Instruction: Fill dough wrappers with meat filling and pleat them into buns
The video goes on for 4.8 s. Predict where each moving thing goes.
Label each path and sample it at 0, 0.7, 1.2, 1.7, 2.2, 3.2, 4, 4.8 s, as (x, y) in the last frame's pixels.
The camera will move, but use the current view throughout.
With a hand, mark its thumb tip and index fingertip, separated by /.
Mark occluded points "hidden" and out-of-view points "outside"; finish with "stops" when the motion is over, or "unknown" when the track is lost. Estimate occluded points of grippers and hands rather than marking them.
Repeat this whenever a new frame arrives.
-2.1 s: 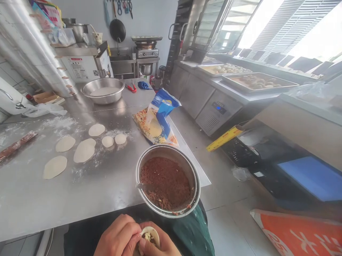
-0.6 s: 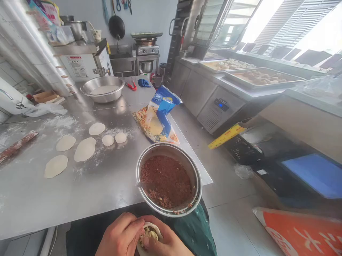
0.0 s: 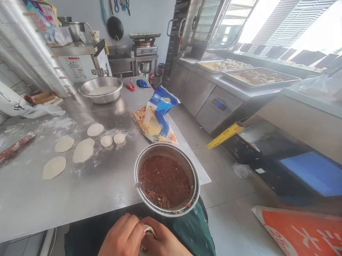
left hand: (137, 229)/(143, 232) (137, 227)/(144, 221) (137, 227)/(145, 223) (139, 228)/(146, 223) (139, 229)/(148, 220) (138, 227)/(145, 225) (136, 228)/(144, 223) (135, 230)/(141, 232)
right hand: (141, 240)/(140, 236) (143, 228)/(137, 224) (140, 231)/(140, 231) (144, 239)/(139, 231) (141, 228)/(139, 229) (145, 217)/(139, 227) (146, 206)/(136, 223) (140, 211)/(135, 226)

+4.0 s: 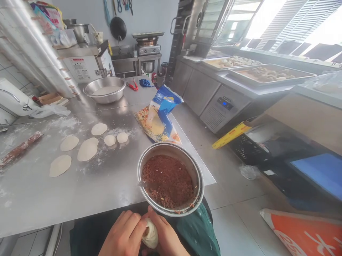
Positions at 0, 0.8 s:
left hand: (139, 227)/(147, 222) (138, 229)/(144, 230)
right hand: (149, 205)/(140, 222) (144, 210)/(138, 225)

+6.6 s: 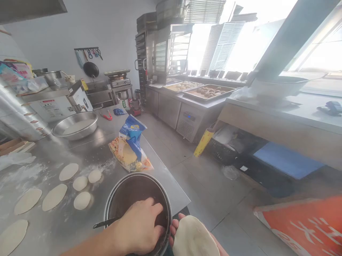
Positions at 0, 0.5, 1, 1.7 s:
lump of meat filling: hidden hidden (138, 196) (154, 216)
left hand: (160, 227)/(160, 219) (156, 233)/(159, 228) (141, 205)/(148, 205) (147, 207)/(158, 217)

